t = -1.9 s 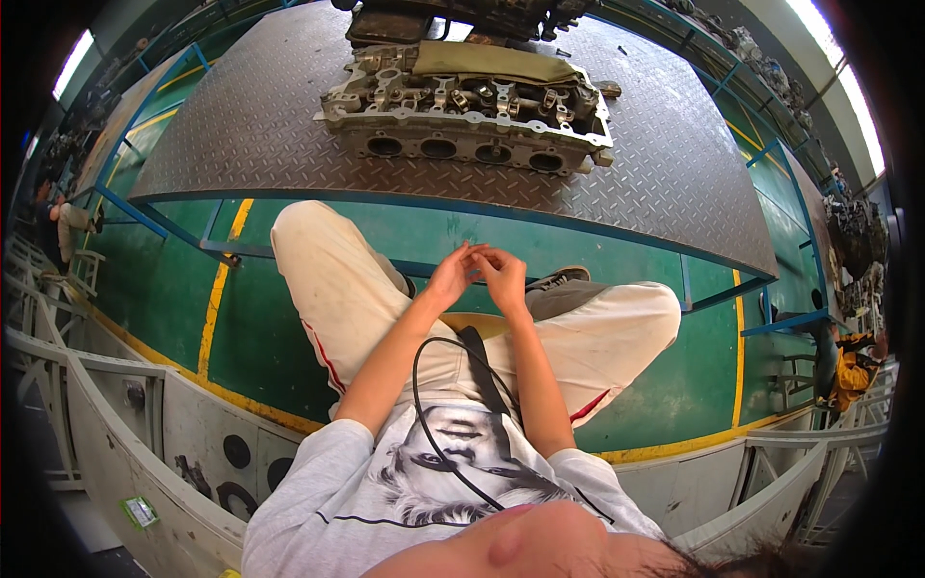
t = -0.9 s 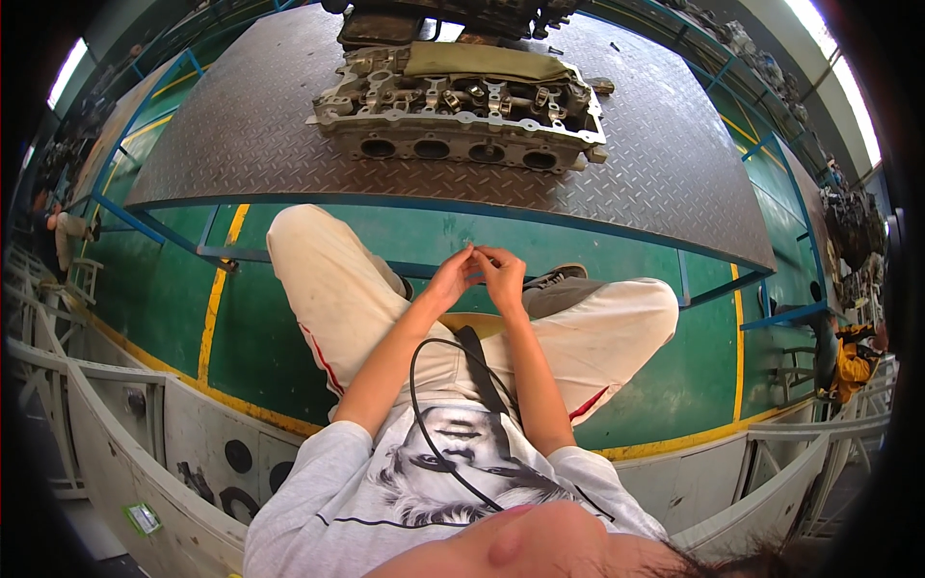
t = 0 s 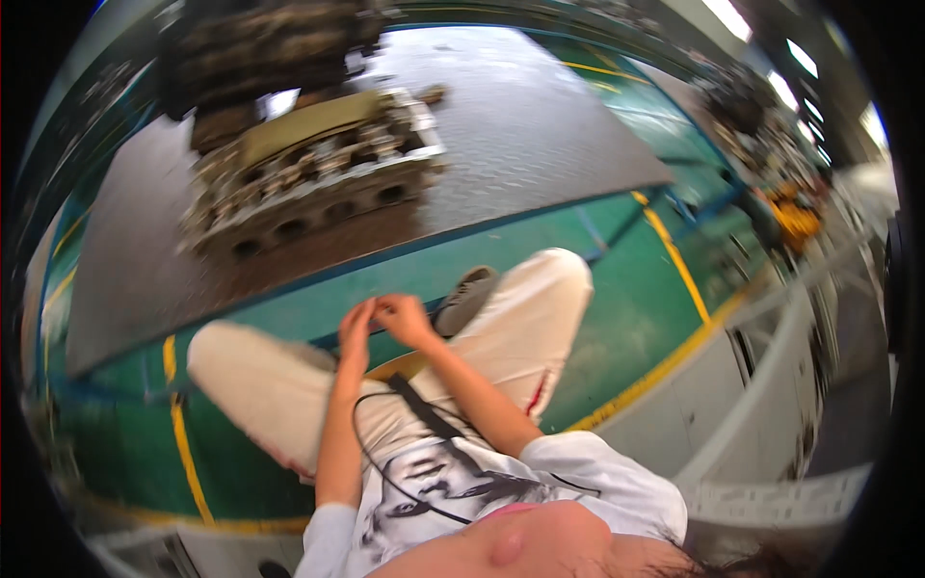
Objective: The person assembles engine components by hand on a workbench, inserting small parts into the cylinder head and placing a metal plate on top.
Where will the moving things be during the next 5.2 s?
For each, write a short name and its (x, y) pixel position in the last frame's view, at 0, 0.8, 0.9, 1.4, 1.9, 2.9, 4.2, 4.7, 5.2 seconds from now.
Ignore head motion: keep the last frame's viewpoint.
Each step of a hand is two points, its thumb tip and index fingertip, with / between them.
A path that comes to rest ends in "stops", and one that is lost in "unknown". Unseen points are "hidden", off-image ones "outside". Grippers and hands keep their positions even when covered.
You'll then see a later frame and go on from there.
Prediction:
left hand: (367, 303)/(375, 302) (365, 307)/(371, 311) (365, 307)/(372, 311) (363, 304)/(377, 311) (376, 312)/(373, 302) (372, 321)/(368, 319) (361, 298)/(374, 307) (368, 296)/(378, 307) (357, 298)/(359, 313)

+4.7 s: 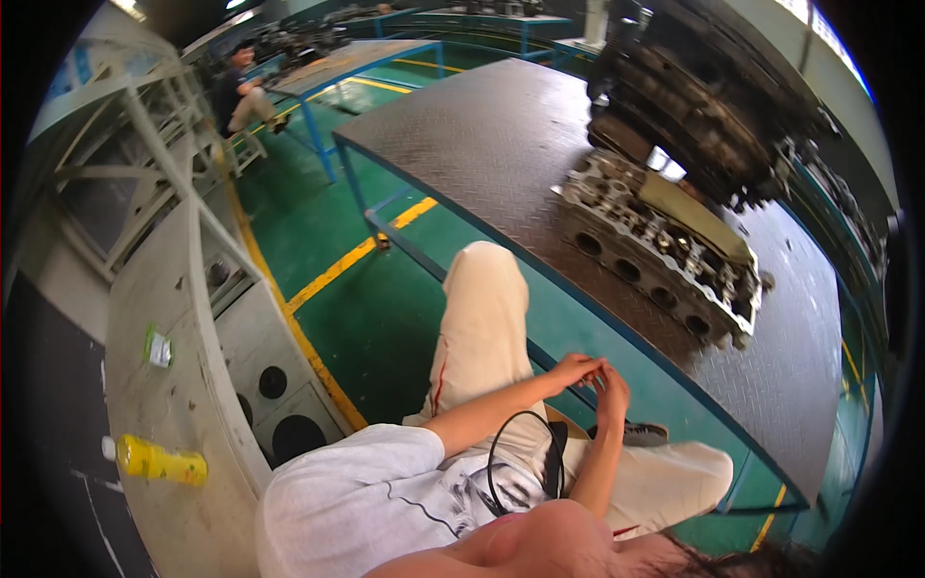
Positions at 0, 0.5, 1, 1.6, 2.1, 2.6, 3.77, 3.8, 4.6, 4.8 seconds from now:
small dark metal bolt: (594, 374) hidden hidden (570, 365) (571, 369) hidden hidden hidden (566, 369) (569, 370)
left hand: (601, 360)/(597, 374) (592, 352)/(580, 361) (577, 354)/(582, 337) (568, 376)/(572, 363) (573, 372)/(572, 367) (565, 364)/(561, 363) (564, 366)/(561, 362) (563, 367)/(560, 363) (563, 371)/(565, 366) (567, 374)/(569, 369)
right hand: (607, 368)/(599, 363) (597, 359)/(589, 360) (599, 356)/(591, 362) (581, 360)/(575, 365) (577, 360)/(566, 364) (590, 363)/(581, 365) (569, 361)/(572, 359) (569, 362)/(572, 360) (569, 368)/(576, 361) (572, 369)/(579, 364)

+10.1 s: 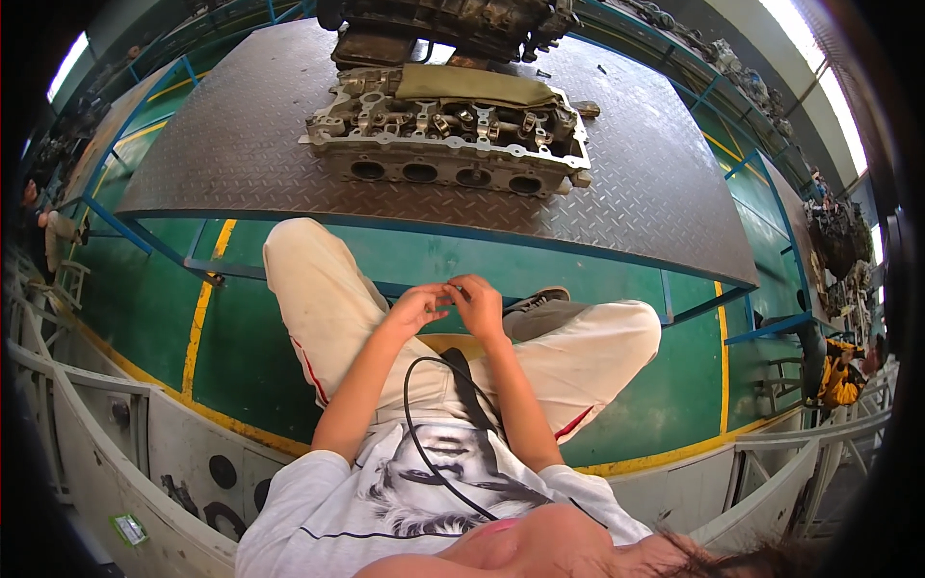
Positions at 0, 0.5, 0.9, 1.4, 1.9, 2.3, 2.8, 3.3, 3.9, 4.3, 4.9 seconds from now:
small dark metal bolt: (447, 290) hidden hidden hidden hidden hidden (599, 166) (597, 162) (462, 293) (455, 298) hidden
left hand: (434, 307)/(451, 292) (439, 295)/(445, 290) (443, 297)/(445, 291) (445, 300)/(448, 296) (445, 301)/(448, 296) (448, 303)/(450, 300) (449, 303)/(451, 301) (451, 305)/(453, 301) (457, 301)/(456, 287) (457, 302)/(454, 288) (460, 289)/(458, 296)
right hand: (449, 290)/(454, 284) (560, 162)/(563, 159) (552, 158)/(556, 156) (549, 172)/(551, 153) (550, 172)/(551, 154) (554, 160)/(554, 155) (603, 165)/(609, 166) (598, 160)/(603, 158) (469, 279)/(464, 285) (459, 290)/(453, 297) (469, 288)/(458, 292)

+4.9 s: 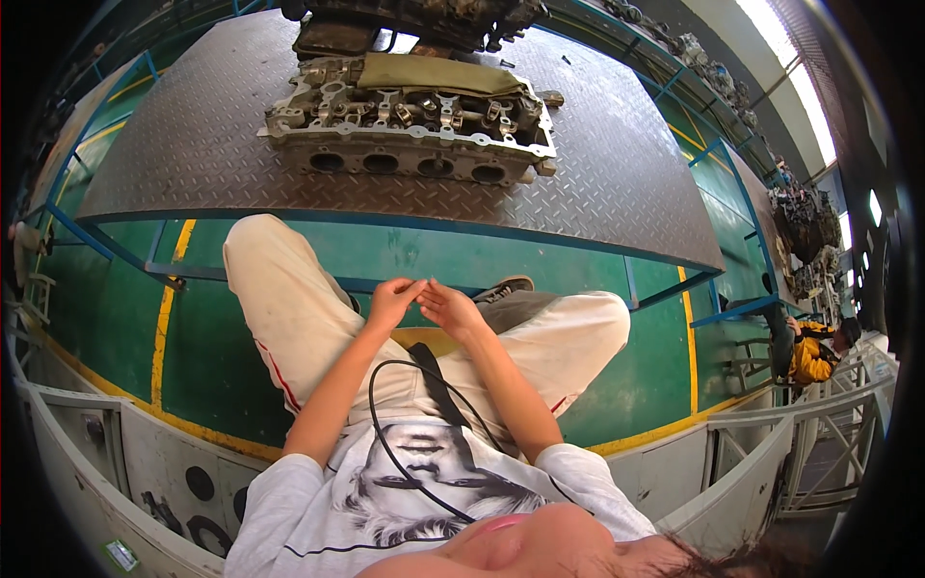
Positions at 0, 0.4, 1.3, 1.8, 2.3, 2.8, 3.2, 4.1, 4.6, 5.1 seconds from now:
short dark cylindrical metal part: (438, 165) (438, 165) (438, 165) (438, 165) (438, 165) (438, 165) (431, 162) (429, 164) (416, 224) (405, 282)
left hand: (424, 283)/(422, 289) (423, 289)/(417, 295) (424, 300)/(424, 301) (423, 300)/(415, 299) (426, 310)/(418, 289) (437, 204)/(424, 189) (436, 170)/(416, 168) (431, 164)/(415, 162) (422, 265)/(407, 270) (404, 297)/(404, 286)
right hand: (433, 281)/(422, 286) (433, 282)/(417, 294) (441, 286)/(427, 303) (429, 294)/(417, 304) (430, 302)/(430, 308) (452, 260)/(443, 266) (450, 260)/(443, 271) (457, 253)/(444, 263) (583, 263)/(570, 271) (827, 296)/(812, 314)

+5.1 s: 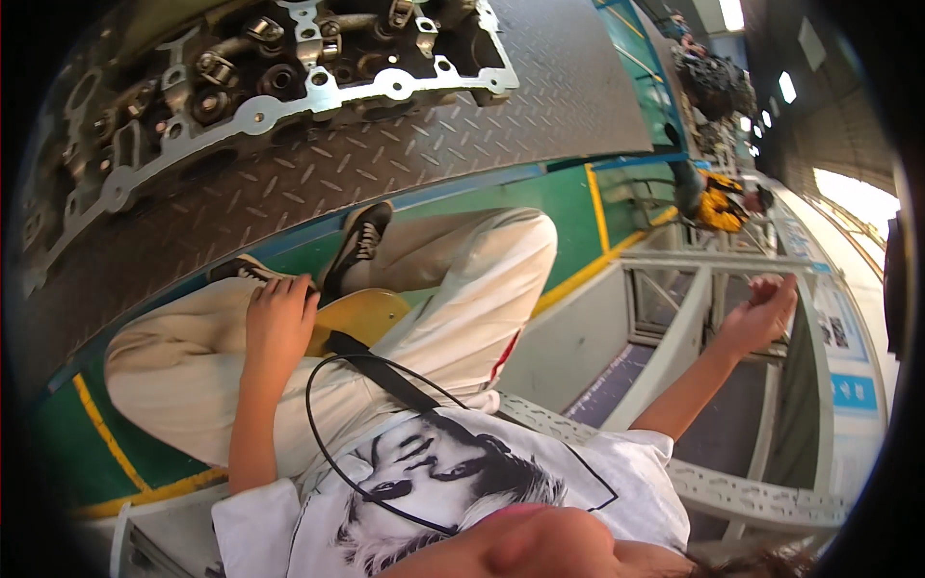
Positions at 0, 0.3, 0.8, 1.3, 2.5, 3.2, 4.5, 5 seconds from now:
small dark metal bolt: hidden hidden hidden hidden hidden hidden (329, 282) (306, 274)
left hand: (314, 300)/(306, 284) (316, 324)/(306, 296) (303, 322)/(293, 297) (300, 329)/(289, 301) (298, 324)/(289, 309) (288, 321)/(276, 302) (323, 303)/(311, 279) (301, 295)/(291, 269)
right hand: (793, 282)/(775, 288) (858, 356)/(866, 336) (544, 272)/(543, 278) (499, 289)/(496, 298) (489, 287)/(484, 300) (462, 266)/(455, 280) (344, 265)/(343, 270) (324, 290)/(313, 274)

